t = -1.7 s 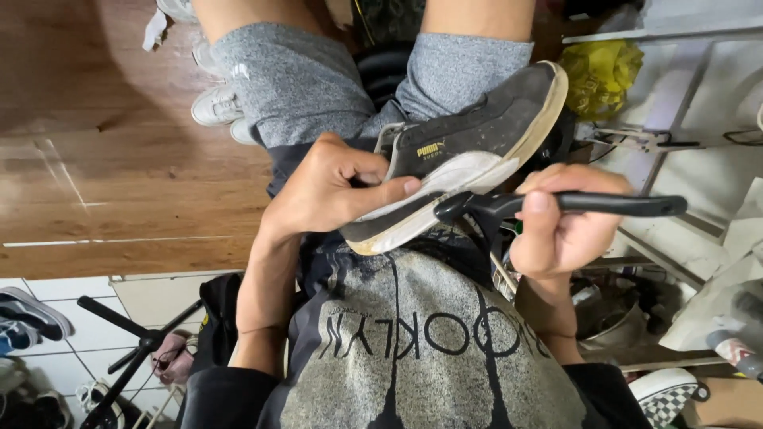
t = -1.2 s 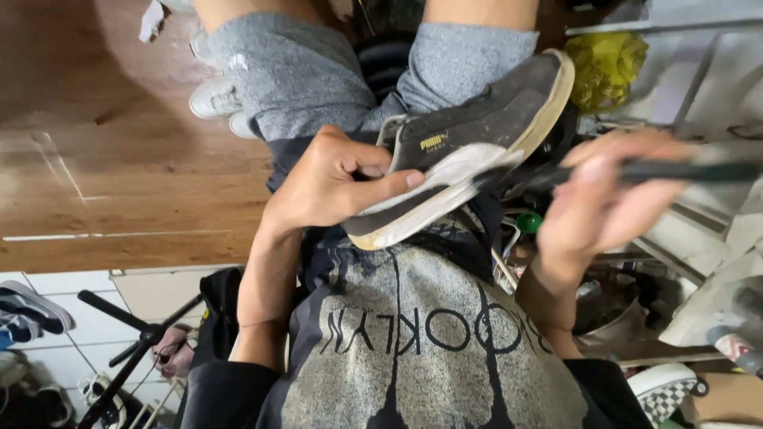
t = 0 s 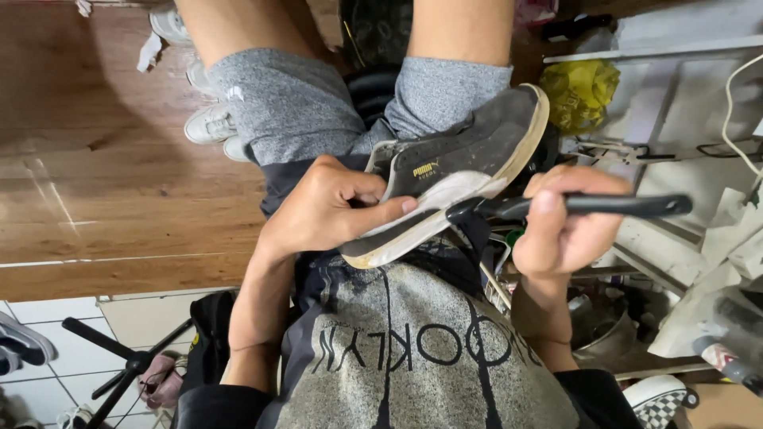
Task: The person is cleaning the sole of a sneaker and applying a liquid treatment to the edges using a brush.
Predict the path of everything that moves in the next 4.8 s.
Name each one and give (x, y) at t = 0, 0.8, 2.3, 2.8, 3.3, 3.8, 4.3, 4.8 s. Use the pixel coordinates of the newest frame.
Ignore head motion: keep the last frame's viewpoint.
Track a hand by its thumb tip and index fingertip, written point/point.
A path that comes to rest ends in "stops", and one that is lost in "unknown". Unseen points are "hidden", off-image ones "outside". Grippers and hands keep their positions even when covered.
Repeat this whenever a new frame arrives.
black long-handled brush: (568, 205) (582, 186) (547, 203) (578, 188) (546, 203) (498, 230) (518, 219) (524, 211)
left hand: (413, 206)/(346, 221) (418, 203)/(350, 215) (411, 198)/(351, 217) (410, 196)/(368, 219) (410, 195)/(357, 218) (411, 196)/(364, 220) (411, 193)/(368, 214) (411, 202)/(386, 204)
right hand: (567, 177)/(587, 168) (576, 169)/(580, 164) (552, 179)/(555, 177) (561, 175)/(564, 170) (527, 187)/(534, 185) (484, 212)/(492, 209) (499, 201)/(499, 199) (486, 207)/(485, 204)

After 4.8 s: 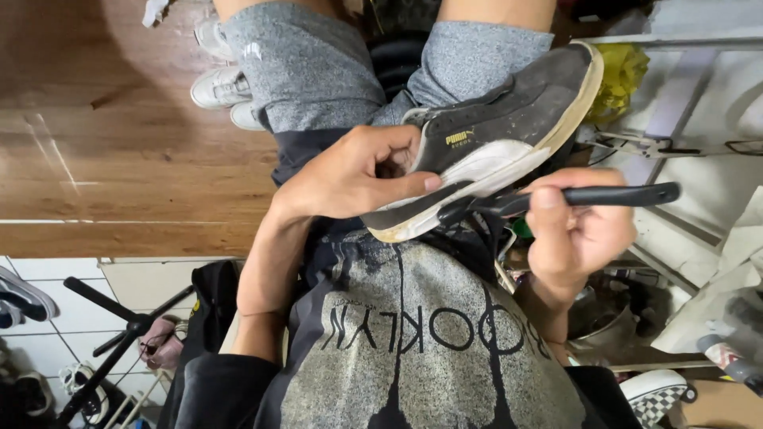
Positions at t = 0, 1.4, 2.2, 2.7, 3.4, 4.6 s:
black long-handled brush: (558, 199) (580, 200) (529, 213) (603, 190) (551, 204) (517, 218)
left hand: (442, 181)/(414, 182) (440, 179)/(419, 176) (434, 178)/(431, 169) (441, 176)/(418, 174) (443, 176)/(418, 176) (432, 170)/(431, 158)
right hand: (516, 192)/(516, 189) (563, 194)/(567, 188) (525, 185)/(527, 185) (582, 184)/(584, 174) (551, 187)/(550, 182) (506, 196)/(508, 198)

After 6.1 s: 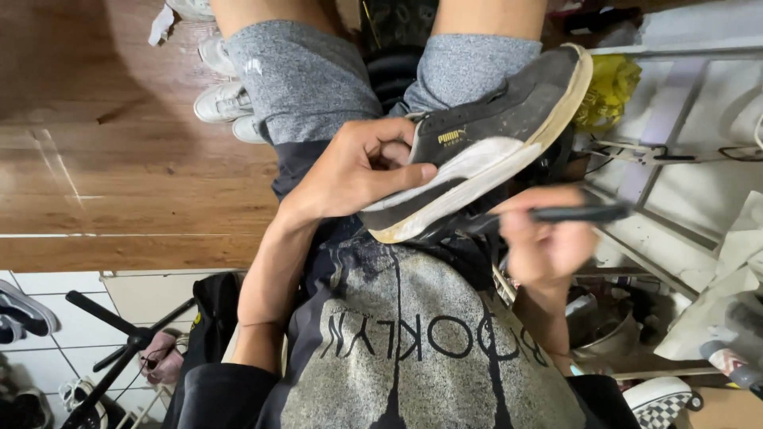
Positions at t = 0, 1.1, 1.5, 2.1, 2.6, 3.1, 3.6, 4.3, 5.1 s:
black Puma suede sneaker: (482, 141) (481, 143) (479, 139) (483, 141) (481, 138) (483, 145) (477, 149) (475, 144) (466, 147)
black long-handled brush: (525, 217) (481, 224) (527, 199) (542, 195) (549, 190) (494, 224) (531, 219) (598, 189) (586, 188)
left hand: (430, 172)/(426, 165) (428, 176)/(425, 168) (427, 173)/(424, 166) (428, 174)/(426, 167) (430, 175)/(425, 169) (426, 176)/(425, 167) (423, 179)/(421, 170) (423, 178)/(396, 171) (411, 178)/(402, 166)
right hand: (514, 201)/(516, 198) (481, 198)/(488, 198) (495, 192)/(501, 190) (516, 184)/(515, 184) (500, 193)/(502, 190) (492, 205)/(492, 201) (534, 195)/(532, 192) (587, 182)/(583, 173) (580, 169)/(576, 171)

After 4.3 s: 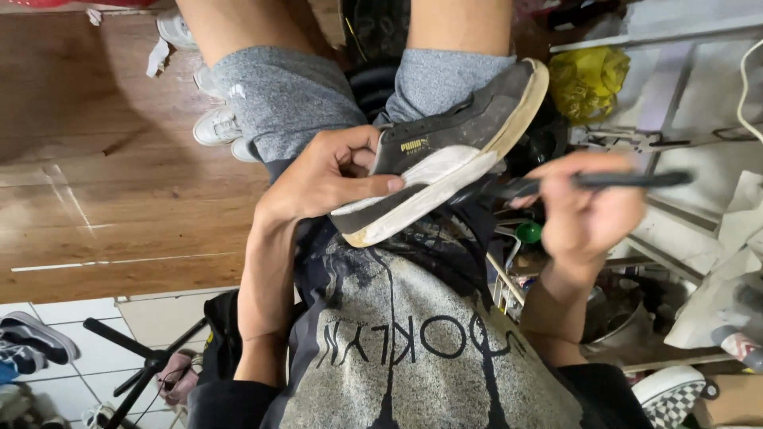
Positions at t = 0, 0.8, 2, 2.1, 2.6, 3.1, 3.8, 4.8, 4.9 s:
black long-handled brush: (570, 182) (556, 182) (610, 123) (597, 138) (600, 123) (595, 114) (570, 132) (587, 130) (562, 139)
left hand: (400, 185)/(373, 180) (390, 186)/(380, 175) (397, 187)/(372, 184) (399, 188)/(380, 183) (399, 185)/(385, 180) (399, 187)/(398, 177) (401, 185)/(380, 187) (403, 186)/(399, 179) (403, 186)/(398, 179)
right hand: (558, 177)/(555, 168) (548, 165)/(546, 167) (575, 125)/(575, 123) (578, 124)/(581, 122) (572, 118)/(571, 119) (564, 111)/(561, 113) (555, 115)/(556, 119) (570, 113)/(558, 104) (552, 120)/(541, 110)

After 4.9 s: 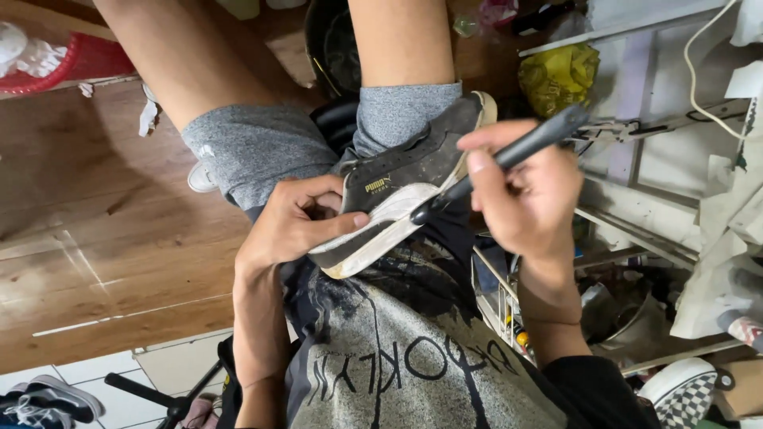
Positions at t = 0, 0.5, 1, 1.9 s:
black long-handled brush: (498, 162) (483, 170) (516, 155) (490, 203)
right hand: (485, 146)/(475, 138) (474, 153)/(459, 144) (500, 136)/(490, 126) (484, 172)/(478, 167)

